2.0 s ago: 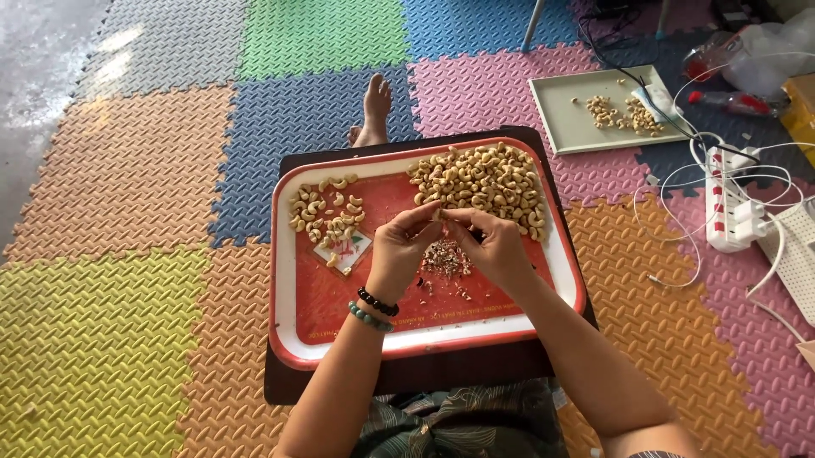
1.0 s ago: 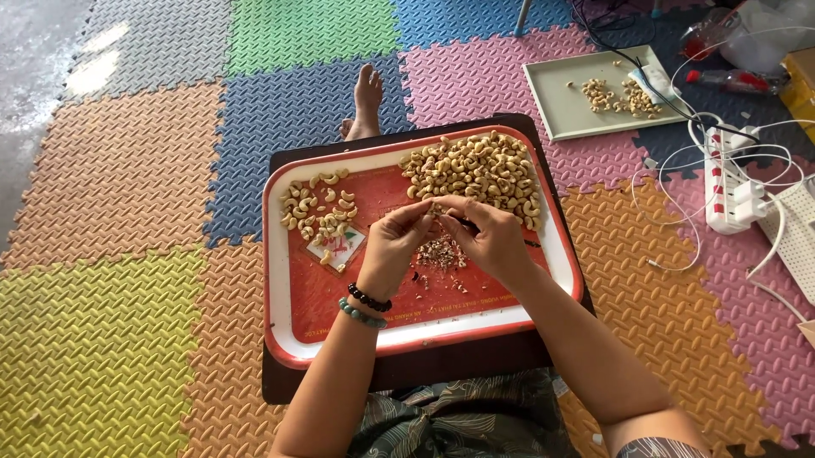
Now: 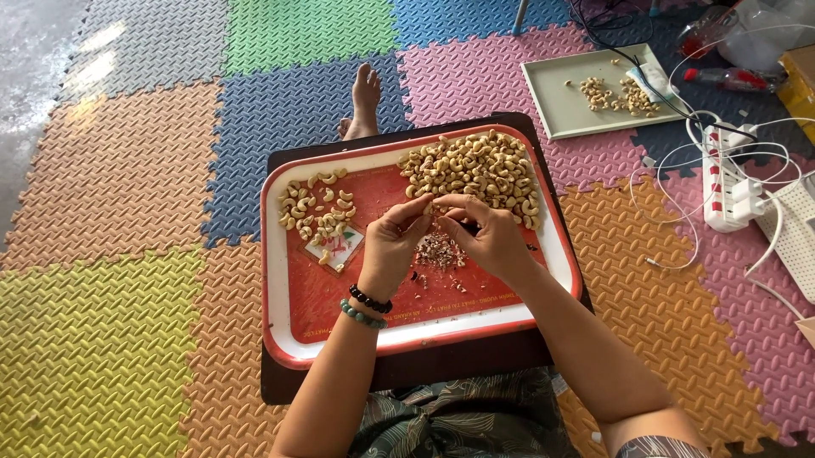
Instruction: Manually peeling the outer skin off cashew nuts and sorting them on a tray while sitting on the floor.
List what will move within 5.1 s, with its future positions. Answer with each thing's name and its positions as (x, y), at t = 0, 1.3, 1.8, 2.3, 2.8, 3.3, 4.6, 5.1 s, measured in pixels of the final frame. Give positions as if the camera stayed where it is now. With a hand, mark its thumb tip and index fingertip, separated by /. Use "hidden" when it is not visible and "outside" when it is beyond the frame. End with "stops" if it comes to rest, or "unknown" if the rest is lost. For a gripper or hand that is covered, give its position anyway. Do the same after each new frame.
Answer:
small black peeling knife: (470, 225) (469, 226) (470, 226) (480, 226) (495, 197) (473, 226) (473, 205) (505, 220)
cashew nut: hidden hidden hidden hidden (470, 190) (439, 223) (445, 201) hidden
left hand: (428, 218)/(427, 195) (419, 211)/(428, 199) (427, 218)/(432, 205) (428, 218)/(431, 206) (378, 196)/(356, 168) (399, 216)/(401, 210) (438, 214)/(438, 196) (394, 205)/(380, 174)
right hand: (439, 223)/(438, 201) (437, 217)/(429, 200) (440, 214)/(434, 205) (444, 215)/(437, 209) (470, 190)/(474, 160) (445, 230)/(437, 205) (444, 204)/(450, 169) (468, 217)/(457, 187)

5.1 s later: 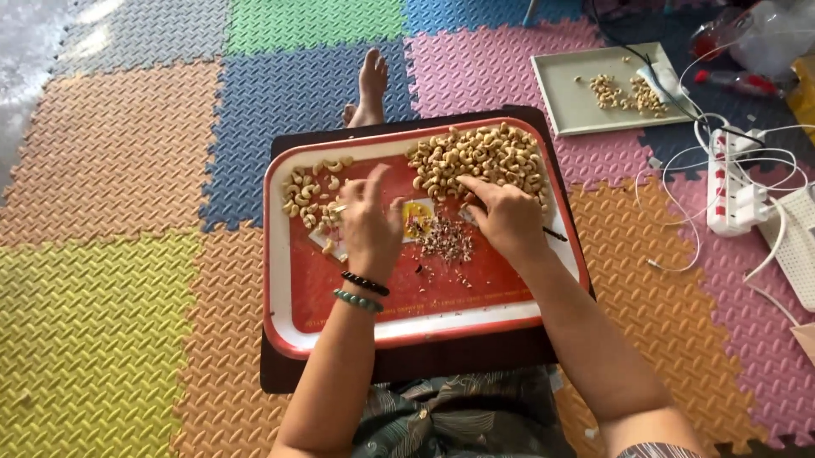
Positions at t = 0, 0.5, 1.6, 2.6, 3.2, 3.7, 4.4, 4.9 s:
small black peeling knife: (512, 216) (485, 202) (485, 216) (482, 217) (480, 217) (483, 214) (477, 223) (476, 222)
cashew nut: hidden (453, 198) (444, 196) (443, 203) (443, 202) (441, 198) (432, 201) (433, 203)
left hand: (400, 197)/(386, 165) (436, 209)/(443, 196) (434, 207)/(435, 194) (441, 211)/(442, 197) (439, 210)/(440, 198) (436, 208)/(438, 196) (425, 203)/(427, 193) (426, 202)/(429, 195)
right hand: (473, 211)/(464, 181) (456, 198)/(470, 159) (451, 202)/(446, 185) (447, 206)/(442, 194) (445, 204)/(443, 193) (448, 203)/(445, 186) (446, 212)/(441, 202) (443, 212)/(437, 200)

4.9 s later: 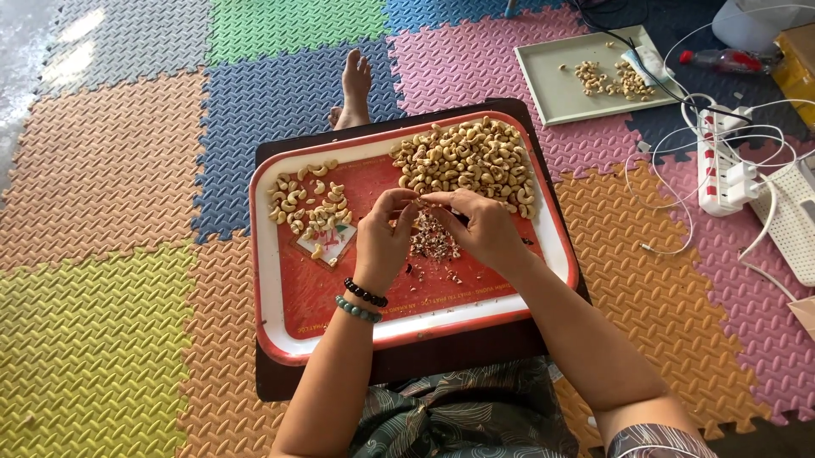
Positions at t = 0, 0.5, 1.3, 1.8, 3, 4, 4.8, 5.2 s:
small black peeling knife: (462, 219) (462, 218) (462, 220) (466, 214) (511, 210) (468, 214) (463, 218) (461, 221)
left hand: (412, 202)/(414, 195) (418, 207)/(420, 194) (419, 210)/(419, 196) (422, 211)/(421, 196) (381, 189)/(390, 175) (415, 204)/(411, 190) (420, 206)/(419, 191) (423, 209)/(420, 195)
right hand: (429, 210)/(422, 200) (429, 212)/(422, 202) (431, 213)/(424, 203) (439, 209)/(429, 203) (474, 205)/(473, 165) (437, 208)/(432, 182) (432, 211)/(428, 185) (430, 213)/(426, 190)

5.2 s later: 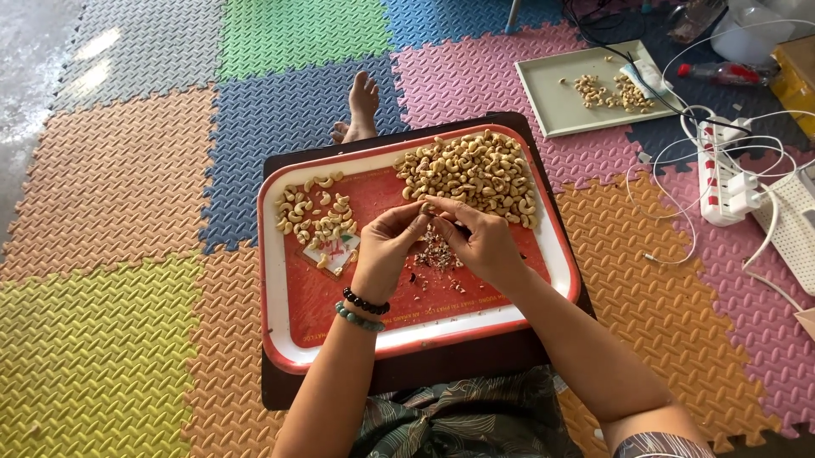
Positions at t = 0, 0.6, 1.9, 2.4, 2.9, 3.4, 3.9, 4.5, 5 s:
left hand: (425, 218)/(422, 204) (424, 216)/(421, 204) (425, 215)/(421, 206) (426, 212)/(422, 200) (423, 217)/(422, 204) (426, 216)/(424, 205) (416, 210)/(418, 199) stops
right hand: (432, 221)/(427, 199) (435, 220)/(429, 198) (436, 217)/(430, 197) (437, 216)/(432, 196) (437, 220)/(429, 199) (447, 214)/(433, 201) (442, 212)/(433, 196) (434, 219)/(424, 198) (435, 222)/(421, 213)

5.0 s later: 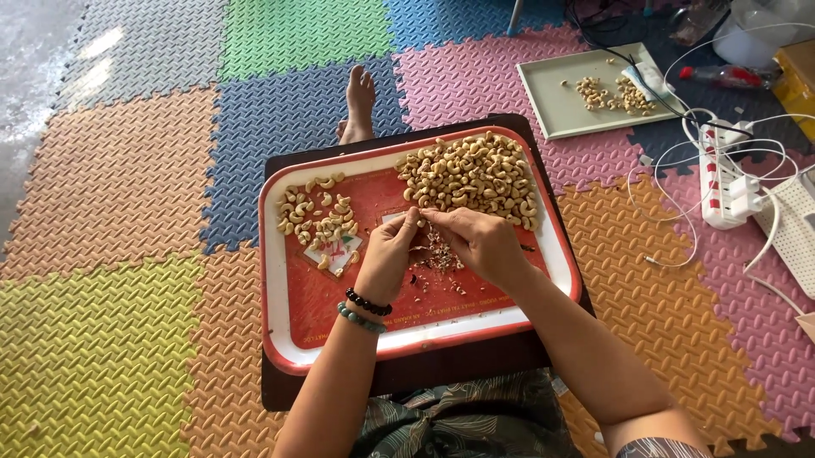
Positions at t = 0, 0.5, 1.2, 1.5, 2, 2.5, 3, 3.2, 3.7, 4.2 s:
small black peeling knife: (474, 234) (473, 234) (470, 226) (466, 224) (464, 231) (469, 227) (476, 233) (467, 219) (466, 224) (465, 228)
cashew nut: (420, 221) (419, 222) (415, 211) (423, 206) (424, 205) (423, 209) hidden hidden hidden hidden
cashew nut: hidden hidden hidden hidden hidden hidden hidden (440, 214) (426, 203) (428, 212)
left hand: (414, 209)/(428, 220) (413, 209)/(426, 222) (405, 206)/(417, 210) (419, 213)/(419, 209) (423, 215)/(422, 203) (414, 212)/(421, 200) (380, 198)/(359, 182) (432, 220)/(442, 207) (422, 218)/(423, 196) (422, 220)/(423, 203)
right hand: (437, 223)/(422, 214) (437, 225)/(422, 213) (442, 215)/(429, 203) (435, 216)/(427, 200) (438, 221)/(428, 207) (441, 216)/(433, 202) (448, 234)/(437, 204) (435, 236)/(439, 186) (438, 220)/(429, 195) (433, 222)/(424, 203)

